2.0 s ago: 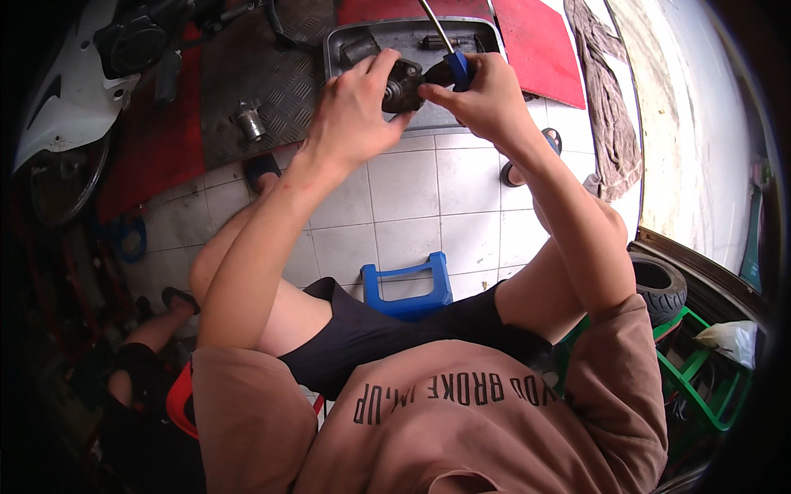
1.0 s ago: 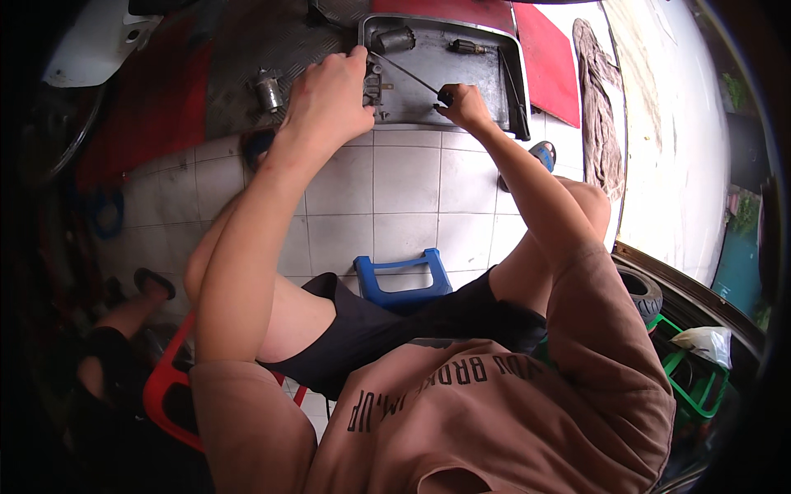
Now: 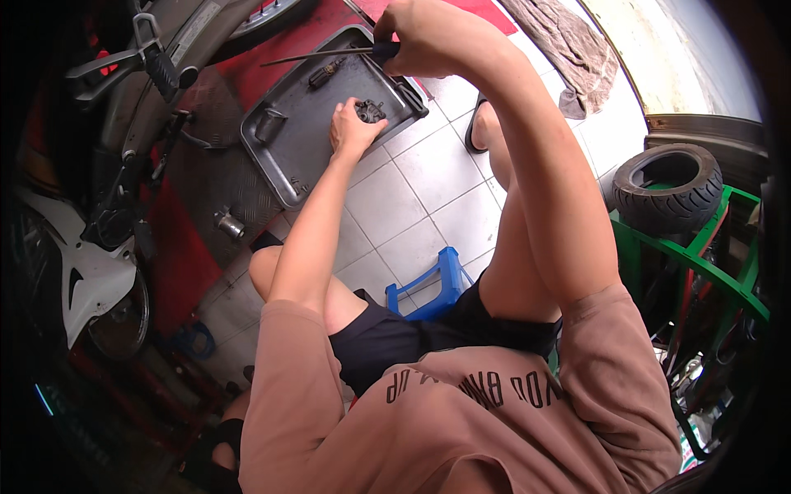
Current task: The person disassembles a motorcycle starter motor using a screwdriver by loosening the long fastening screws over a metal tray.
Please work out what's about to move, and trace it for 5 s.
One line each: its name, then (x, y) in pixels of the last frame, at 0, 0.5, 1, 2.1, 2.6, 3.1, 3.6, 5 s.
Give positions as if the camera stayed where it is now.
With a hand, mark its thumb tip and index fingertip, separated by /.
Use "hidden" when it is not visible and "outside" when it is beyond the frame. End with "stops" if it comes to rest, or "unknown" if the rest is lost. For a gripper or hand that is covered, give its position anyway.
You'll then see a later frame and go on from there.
long screwdriver with blue handle: (342, 52) (347, 55) (298, 97) (314, 94) (238, 149) (236, 202) (239, 212) (233, 212)
silver cylindrical starter motor: (230, 224) (230, 224) hidden (228, 214) (186, 253) (159, 244) (156, 250) (159, 260)
left hand: (385, 121)/(360, 104) (352, 108)/(329, 96) (244, 197)/(238, 198) (239, 211)/(221, 219) (194, 233)/(193, 212) (134, 245)/(151, 206) (134, 249)/(148, 212) (140, 258)/(152, 226)
right hand: (408, 57)/(398, 52) (402, 56)/(401, 52) (350, 92)/(355, 91) (361, 76)/(357, 68) (301, 166)/(309, 148) (287, 220)/(299, 209) (289, 223)/(291, 201) (280, 220)/(274, 196)

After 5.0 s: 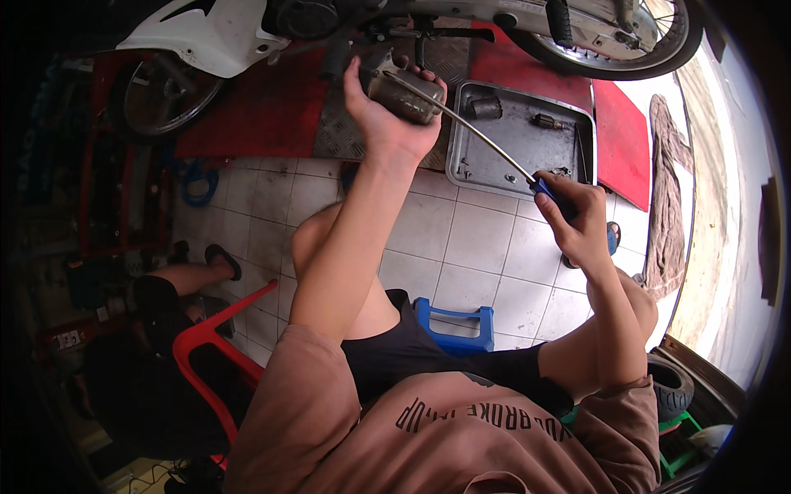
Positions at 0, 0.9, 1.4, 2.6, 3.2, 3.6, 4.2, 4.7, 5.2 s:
long screwdriver with blue handle: (494, 147) (470, 151) (489, 148) (516, 143) (519, 142) (527, 146) (526, 158) (496, 203) (507, 198)
silver cylindrical starter motor: (400, 90) (394, 92) (398, 95) (430, 104) (435, 106) (446, 109) (451, 120) (439, 156) (451, 159)
left hand: (352, 62)/(404, 61) (341, 68)/(391, 64) (358, 62)/(400, 66) (403, 68)/(425, 79) (411, 69)/(432, 81) (424, 71)/(444, 84) (434, 77)/(455, 100) (451, 122)/(448, 143) (457, 124)/(456, 145)
right hand: (538, 197)/(539, 177) (518, 202)/(518, 189) (532, 196)/(533, 182) (558, 182)/(566, 176) (561, 187)/(566, 174) (568, 190)/(576, 184) (567, 195)/(571, 196) (516, 230)/(513, 240) (529, 229)/(527, 236)

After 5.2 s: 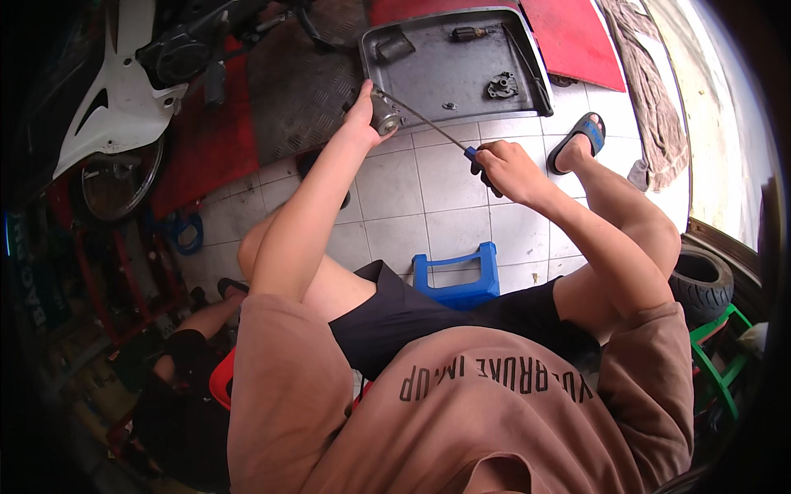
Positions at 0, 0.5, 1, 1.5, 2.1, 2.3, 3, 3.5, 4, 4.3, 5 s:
long screwdriver with blue handle: (441, 131) (450, 124) (448, 99) (455, 101) (435, 168) (427, 177) (418, 166) (413, 174) stops
left hand: (369, 78)/(381, 97) (368, 80)/(381, 98) (358, 83)/(375, 99) (362, 82)/(378, 99) (375, 80)/(388, 97) (371, 86)/(381, 101) (362, 81)/(361, 94) (369, 81)/(362, 100) (369, 82)/(359, 101) (366, 83)/(357, 102) (371, 77)/(367, 93)
right hand: (477, 155)/(482, 162) (489, 134)/(491, 130) (504, 85)/(493, 98) (506, 104)/(497, 95) (480, 202)/(463, 190) (464, 213)/(442, 223) (445, 206)/(440, 203) (437, 205)/(431, 203) (436, 206)/(420, 211) stops

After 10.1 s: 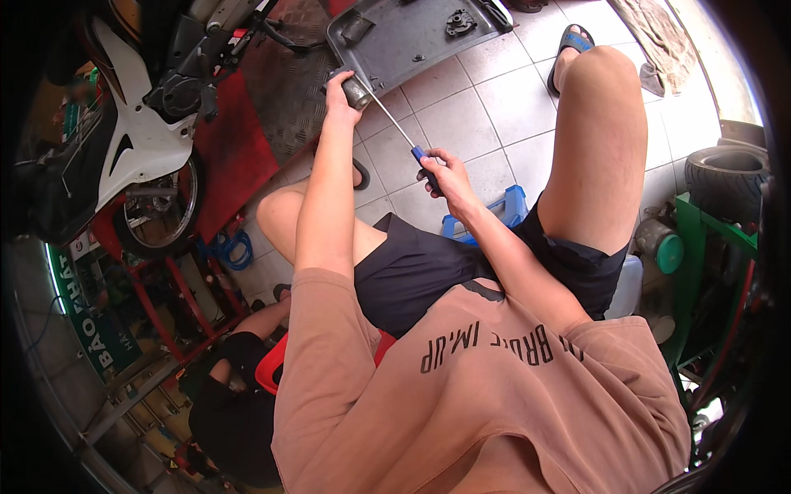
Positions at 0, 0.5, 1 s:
left hand: (353, 69)/(353, 72) (342, 69)/(350, 72) (335, 63)/(352, 67)

